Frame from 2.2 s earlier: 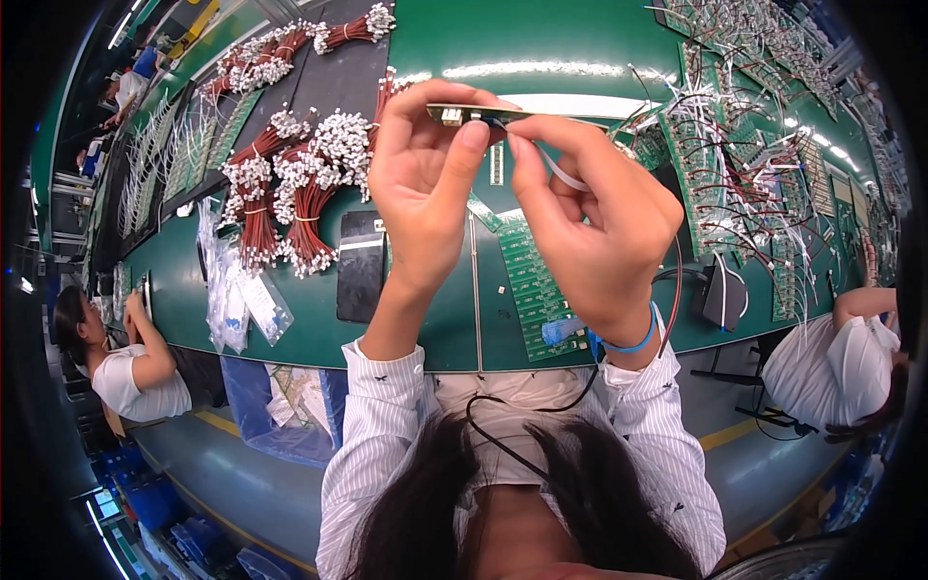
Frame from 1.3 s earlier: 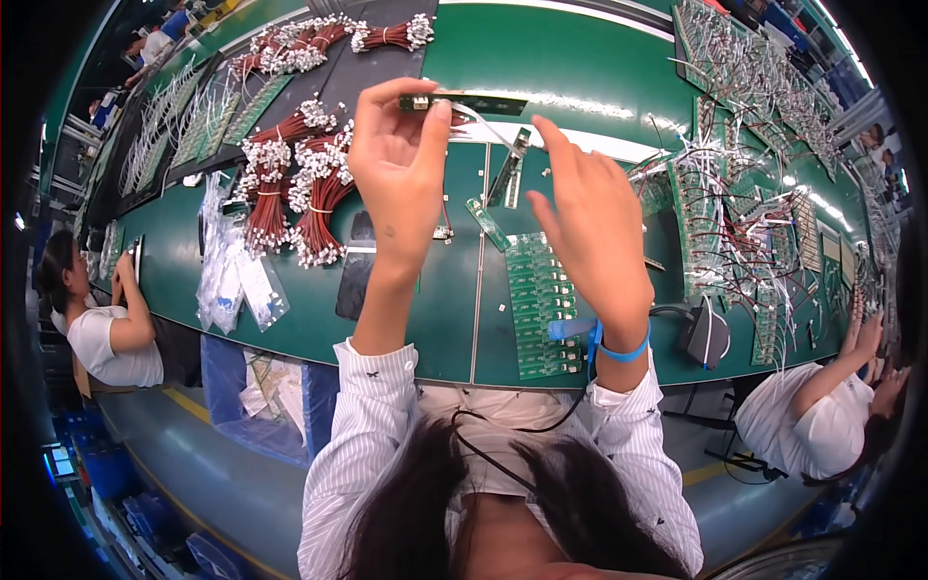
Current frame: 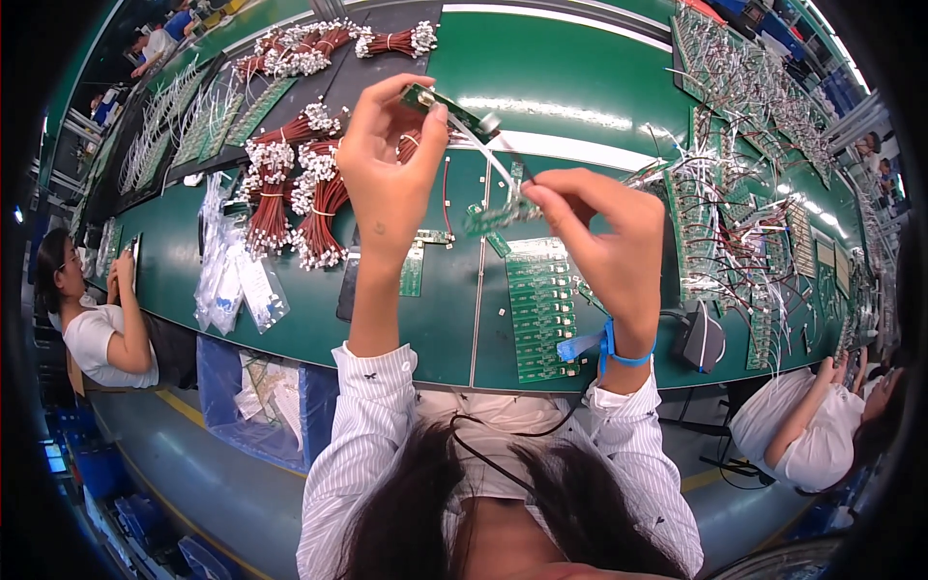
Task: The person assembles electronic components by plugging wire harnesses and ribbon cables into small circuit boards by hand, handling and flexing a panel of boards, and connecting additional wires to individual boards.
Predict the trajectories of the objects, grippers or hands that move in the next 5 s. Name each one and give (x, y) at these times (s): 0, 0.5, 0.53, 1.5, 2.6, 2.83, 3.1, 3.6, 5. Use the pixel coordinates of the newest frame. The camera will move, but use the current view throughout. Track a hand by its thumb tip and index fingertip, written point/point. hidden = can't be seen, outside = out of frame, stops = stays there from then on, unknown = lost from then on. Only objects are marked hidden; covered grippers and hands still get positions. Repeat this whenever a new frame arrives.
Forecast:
narrow circuit board assembly with ribbon cable and red wire: (451, 113) (471, 118) (472, 118) (457, 142) (454, 155) (460, 153) (494, 155) (480, 159) (562, 145)
left hand: (442, 110)/(423, 78) (473, 138)/(477, 91) (475, 140)/(481, 93) (455, 164)/(464, 117) (472, 174)/(476, 135) (474, 168)/(480, 126) (503, 182)/(517, 127) (490, 181)/(493, 138) (482, 155)/(473, 100)
right hand: (541, 195)/(536, 187) (531, 202)/(540, 208) (532, 202)/(540, 207) (526, 207)/(535, 210) (544, 197)/(546, 188) (529, 202)/(530, 193) (535, 196)/(534, 190) (527, 207)/(524, 185) (581, 159)/(588, 167)

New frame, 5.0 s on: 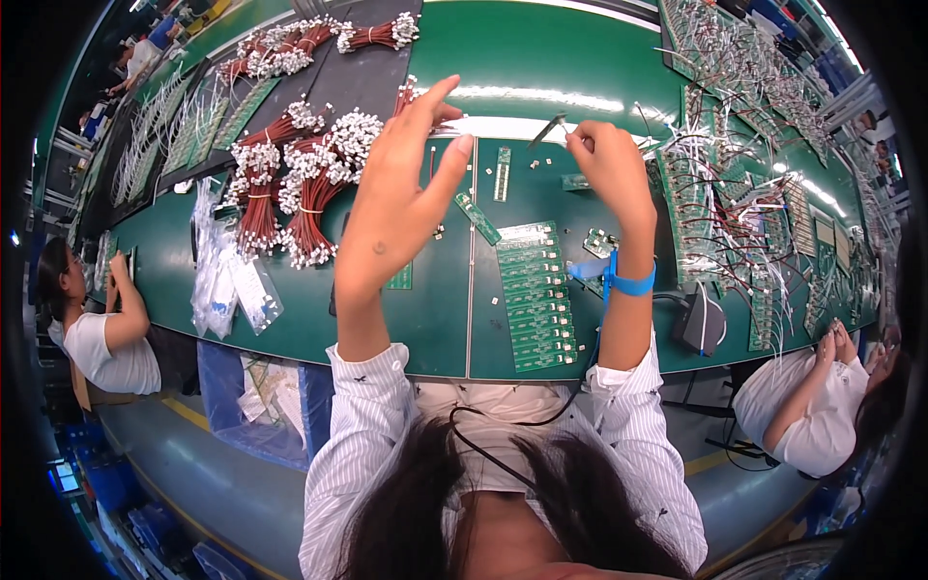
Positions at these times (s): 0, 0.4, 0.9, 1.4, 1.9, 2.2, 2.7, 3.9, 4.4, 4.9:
narrow circuit board assembly with ribbon cable and red wire: (551, 129) (572, 143) (836, 335) (811, 301) hidden hidden hidden hidden hidden hidden
small narrow circuit board with white sockets: (643, 251) (643, 251) (643, 251) (643, 251) (643, 251) (624, 246) (574, 233) (537, 168) (553, 169) (534, 168)
left hand: (465, 142)/(454, 87) (456, 133)/(460, 94) (408, 115)/(420, 72) (422, 109)/(426, 71) (437, 110)/(448, 79) (456, 115)/(478, 88) (538, 190)/(552, 158) (540, 200)/(532, 116) (542, 188)/(544, 147) (516, 174)/(511, 127)
right hand: (571, 142)/(579, 150) (617, 156)/(620, 162) (832, 355)/(824, 354) (834, 308)/(827, 303) (772, 291)/(782, 268) (635, 255)/(632, 247) (584, 230)/(577, 215) (547, 179)/(549, 163) (570, 178)/(572, 163) (603, 169)/(605, 159)

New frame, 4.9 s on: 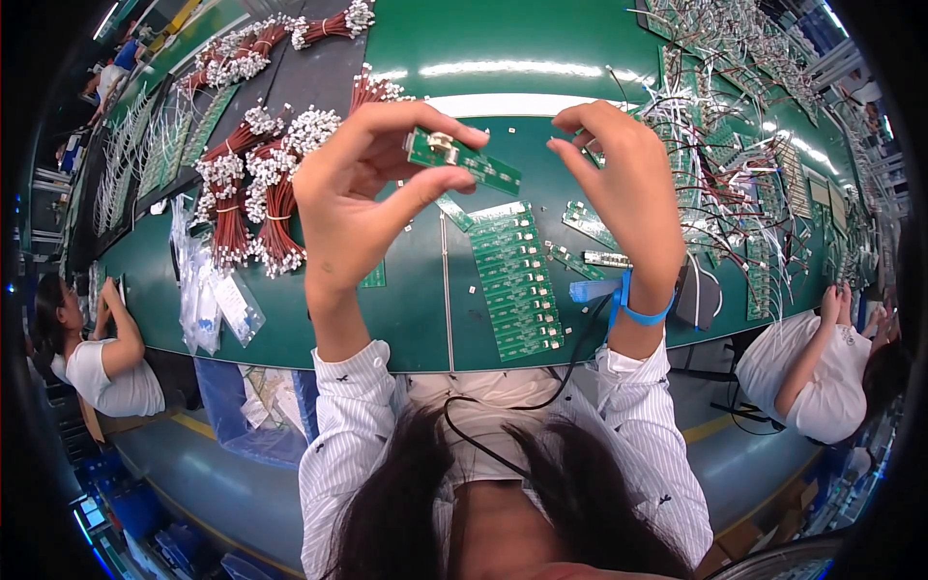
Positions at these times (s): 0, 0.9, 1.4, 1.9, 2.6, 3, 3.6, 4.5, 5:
small narrow circuit board with white sockets: (464, 159) (455, 145) (458, 217) stops
left hand: (457, 164)/(444, 112) (443, 142)/(442, 109) (461, 202)/(467, 184) (458, 193)/(457, 174) (329, 135)/(327, 126) (319, 133)/(318, 128) (335, 129)/(339, 123) (438, 146)/(434, 141) (432, 147)/(429, 141)
right hand: (567, 141)/(569, 130) (576, 158)/(588, 153) (612, 137)/(619, 144) (717, 499)/(715, 461) (748, 518)/(751, 495) (792, 513)/(810, 484) (595, 172)/(605, 156) (542, 196)/(543, 167) (654, 261)/(648, 240)

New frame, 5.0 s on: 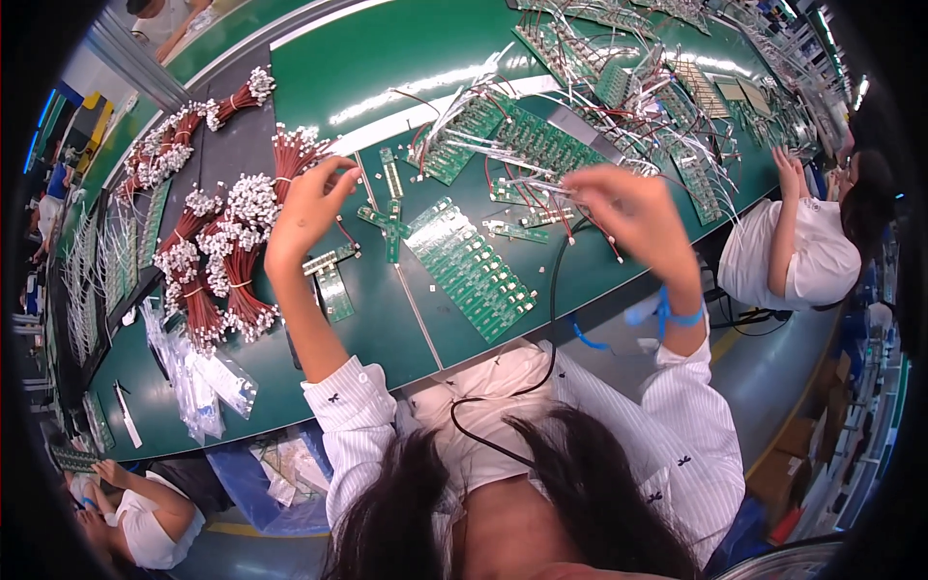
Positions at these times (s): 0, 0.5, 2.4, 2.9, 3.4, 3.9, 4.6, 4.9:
green circuit board panel with red wires and ribbon cables: (548, 148) (557, 158) (526, 166) (476, 216) (354, 61) (348, 60) (321, 108) (403, 76)
left hand: (358, 174)/(354, 171) (390, 169)/(397, 154) (420, 142)/(428, 135) (433, 143)/(461, 135) (290, 150)/(327, 123) (298, 130)/(333, 87) (273, 151)/(298, 114) (290, 124)/(258, 113)
right hand: (585, 199)/(573, 182) (597, 164)/(600, 158) (625, 216)/(612, 205) (555, 231)/(538, 225) (479, 90)/(460, 85) (441, 77)/(422, 75) (419, 156)/(372, 107) (509, 58)/(495, 48)

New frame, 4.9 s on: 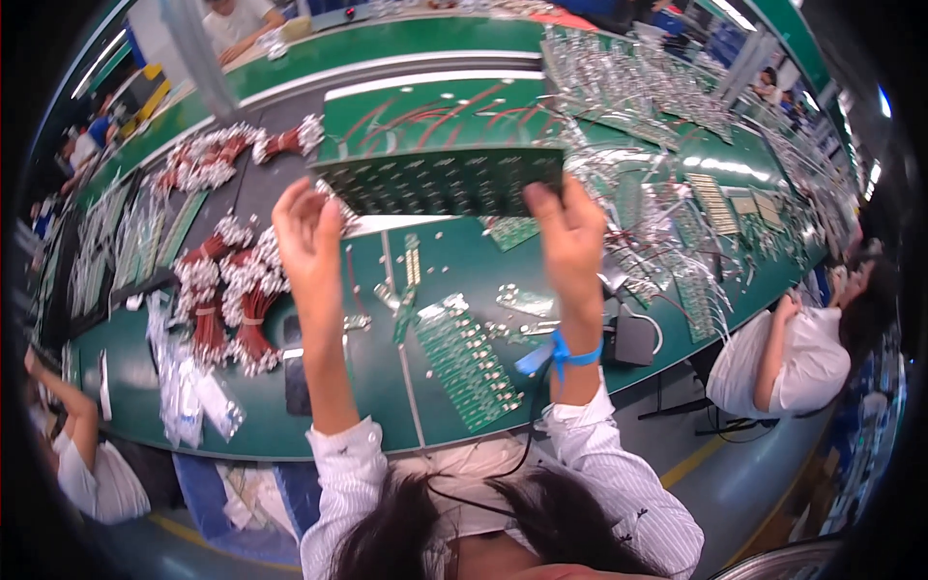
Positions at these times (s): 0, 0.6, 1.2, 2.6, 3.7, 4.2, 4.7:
green circuit board panel with red wires and ribbon cables: (439, 181) (427, 196) (423, 179) (405, 187) (330, 199) (412, 225) (363, 266)
left hand: (334, 203)/(307, 180) (380, 230)/(367, 210) (365, 209)/(349, 196) (381, 213)/(361, 199) (352, 207)/(340, 194) (433, 239)/(424, 220) (416, 239)/(405, 222)
right hand: (532, 187)/(522, 173) (496, 211)/(504, 186) (490, 200)/(504, 177) (451, 218)/(471, 197) (486, 285)/(482, 257) (452, 248)/(453, 215) (455, 248)/(461, 220)

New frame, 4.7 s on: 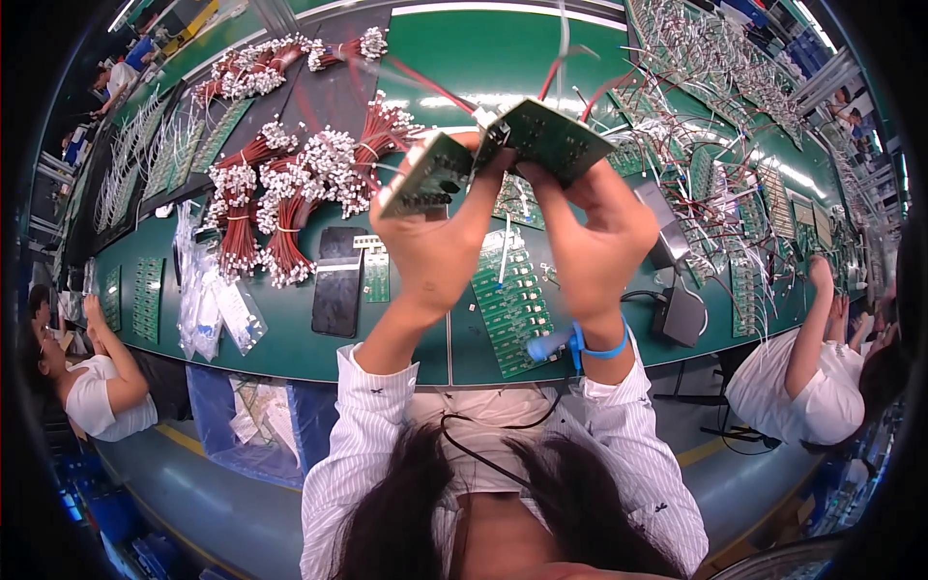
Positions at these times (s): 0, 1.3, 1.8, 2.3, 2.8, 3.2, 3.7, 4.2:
green circuit board panel with red wires and ribbon cables: (431, 175) (427, 154) (419, 150) (408, 130) (389, 99) (296, 107) (368, 107) (532, 155)
two-strip circuit board section with wires: (554, 141) (617, 143) (614, 144) (595, 153) (555, 136) (415, 267) (411, 290) (411, 290)
single circuit board strip with wires: (492, 141) hidden hidden (433, 174) stops
left hand: (497, 155)/(488, 132) (459, 177)/(429, 166) (449, 176)/(434, 156) (409, 122)/(401, 129) (407, 105)/(403, 85) (313, 110)/(298, 90) (379, 122)/(372, 100) (522, 181)/(525, 150)
right hand: (539, 173)/(552, 144) (613, 164)/(612, 135) (612, 165)/(607, 141) (611, 165)/(617, 153) (559, 161)/(563, 143) (427, 271)/(428, 269) (459, 303)/(462, 279) (535, 193)/(543, 166)

